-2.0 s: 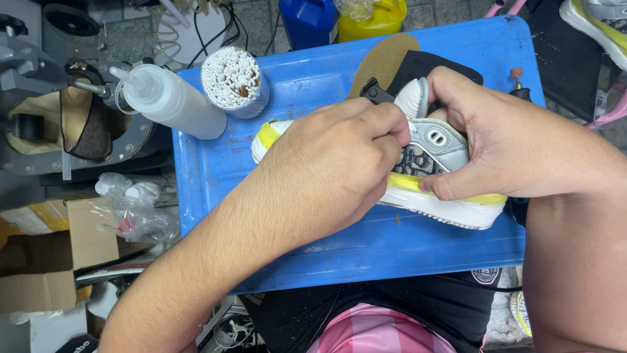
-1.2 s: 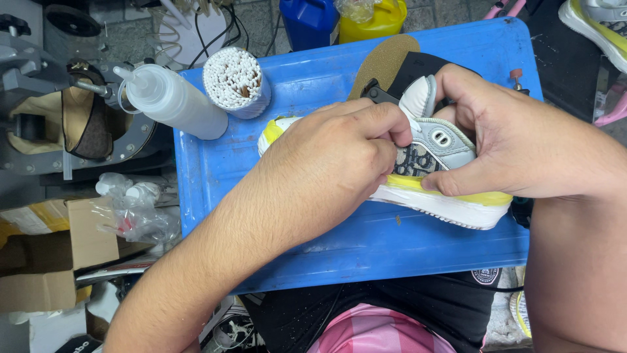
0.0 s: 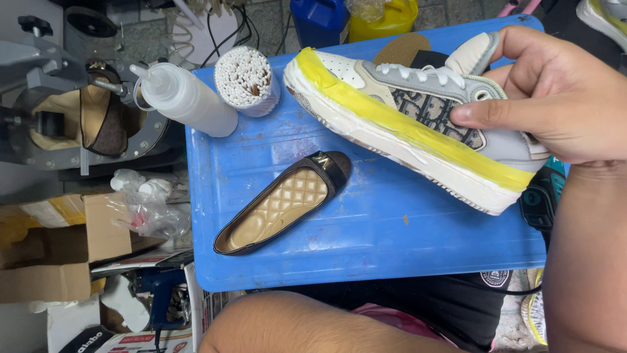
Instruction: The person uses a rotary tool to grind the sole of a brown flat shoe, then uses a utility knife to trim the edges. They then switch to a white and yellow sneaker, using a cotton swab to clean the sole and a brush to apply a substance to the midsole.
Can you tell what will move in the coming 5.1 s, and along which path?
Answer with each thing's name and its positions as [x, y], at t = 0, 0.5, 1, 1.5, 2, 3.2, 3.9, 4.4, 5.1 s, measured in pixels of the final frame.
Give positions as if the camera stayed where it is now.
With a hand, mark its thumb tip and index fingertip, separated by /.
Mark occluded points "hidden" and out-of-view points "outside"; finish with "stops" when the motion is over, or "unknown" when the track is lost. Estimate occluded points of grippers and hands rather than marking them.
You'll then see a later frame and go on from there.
white and gray sneaker with yellow tape: [416, 120] [404, 148] [414, 209] [359, 246] [277, 262] [345, 213] [360, 192] [367, 192] [363, 196]
cotton swab: hidden hidden hidden hidden hidden [443, 161] [478, 161] [452, 172] [400, 169]
left hand: outside [437, 304]/[445, 273] [419, 207]/[407, 131] [362, 259]/[355, 221] [266, 262]/[254, 252] [325, 182]/[309, 170] [341, 175]/[337, 176] [373, 182]/[329, 166] [369, 183]/[330, 174]
right hand: [464, 113]/[457, 73] [446, 129]/[430, 114] [440, 188]/[428, 159] [363, 245]/[362, 215] [268, 64]/[264, 52] [455, 162]/[473, 129] [494, 156]/[492, 163] [456, 174]/[471, 165] [396, 174]/[404, 162]

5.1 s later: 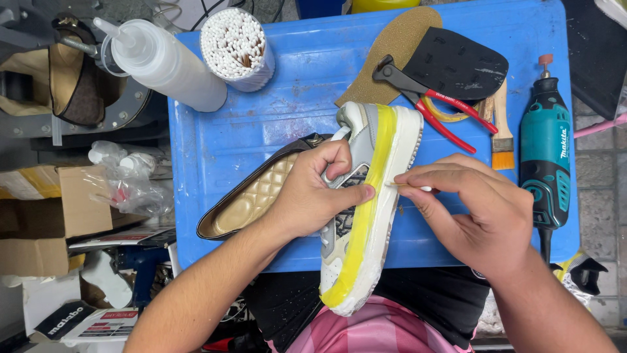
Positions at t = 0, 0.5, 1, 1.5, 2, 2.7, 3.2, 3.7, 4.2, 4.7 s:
cotton swab: [409, 186] [406, 185] [400, 184] [396, 181] [394, 182] [388, 194] [393, 186] [386, 195] [382, 200] [413, 192]
right hand: [404, 190]/[415, 179] [399, 189]/[408, 181] [392, 191]/[404, 183] [391, 185]/[411, 182] [387, 188]/[409, 183] [382, 202]/[397, 194] [388, 194]/[404, 187] [380, 206]/[396, 195] [378, 211]/[393, 200] [416, 194]/[428, 184]

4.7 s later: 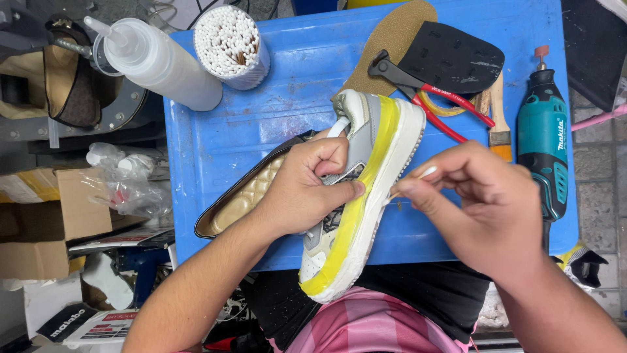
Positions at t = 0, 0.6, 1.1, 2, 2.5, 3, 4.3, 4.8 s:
white and gray sneaker with yellow tape: [358, 196] [359, 196] [362, 198] outside outside outside [612, 51] [612, 51]
cotton swab: [409, 184] [481, 161] [448, 186] [443, 199] stops
left hand: [361, 188]/[321, 175] [363, 192]/[319, 173] [365, 196]/[320, 171] [597, 116]/outside [499, 253]/[502, 249] [383, 271]/[372, 255] unknown
right hand: [411, 186]/[423, 176] [488, 155]/[500, 141] [446, 187]/[450, 165] outside outside outside outside outside

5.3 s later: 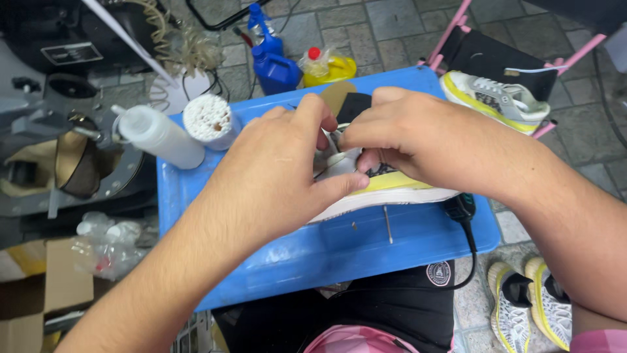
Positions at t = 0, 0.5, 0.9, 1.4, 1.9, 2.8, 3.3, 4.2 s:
white and gray sneaker with yellow tape: [367, 181] [253, 201] [283, 186] [292, 186] [317, 193] [337, 195] [341, 200] [151, 305]
left hand: [360, 181]/[331, 122] [209, 235]/[182, 170] [215, 247]/[196, 209] [217, 249]/[201, 213] [227, 253]/[217, 209] [229, 250]/[222, 216] [226, 258]/[222, 231] outside
right hand: [374, 162]/[349, 150] [368, 151]/[372, 122] [357, 210]/[357, 201] [337, 241]/[329, 226] [352, 247]/[333, 213] [360, 189]/[329, 169] [362, 190]/[324, 170] [239, 243]/[222, 223]

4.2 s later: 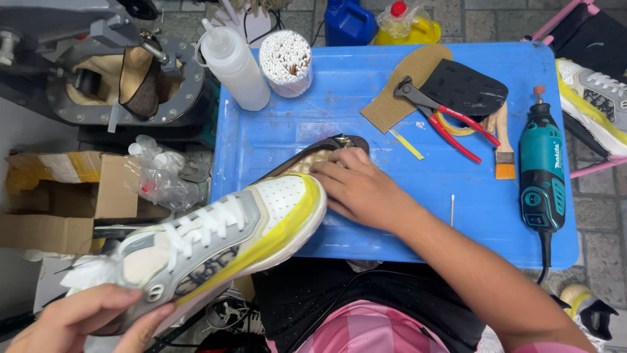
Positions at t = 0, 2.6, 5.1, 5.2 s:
white and gray sneaker with yellow tape: [211, 250] [238, 125] stops
brown flat shoe with quilted insole: [318, 159] [466, 74] stops
right hand: [324, 201]/[313, 178] outside outside outside

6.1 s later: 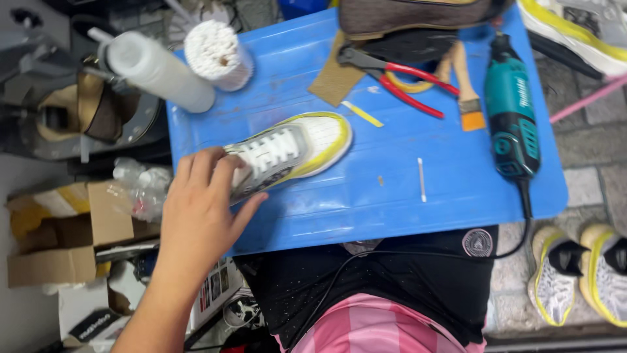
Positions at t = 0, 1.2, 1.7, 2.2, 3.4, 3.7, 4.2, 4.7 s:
white and gray sneaker with yellow tape: [274, 157] [297, 156] [295, 163] [291, 162] [298, 142] [302, 140] [299, 104] [299, 114]
thin red-handled paintbrush: hidden [387, 149] [397, 150] [408, 134] [376, 145] [355, 149] [397, 125] [420, 125]
left hand: [259, 197]/[236, 164] [237, 187]/[219, 160] [238, 190]/[220, 162] [240, 192]/[220, 167] [211, 169]/[191, 134] [209, 171]/[189, 133] [196, 149]/[178, 108] [198, 174]/[176, 142]
right hand: outside/[624, 206] [388, 150]/[377, 149] [394, 149]/[386, 149] [414, 129]/[405, 135] [386, 143]/[383, 143] [360, 149]/[360, 142] [424, 115]/[410, 130] [438, 106]/[423, 120]

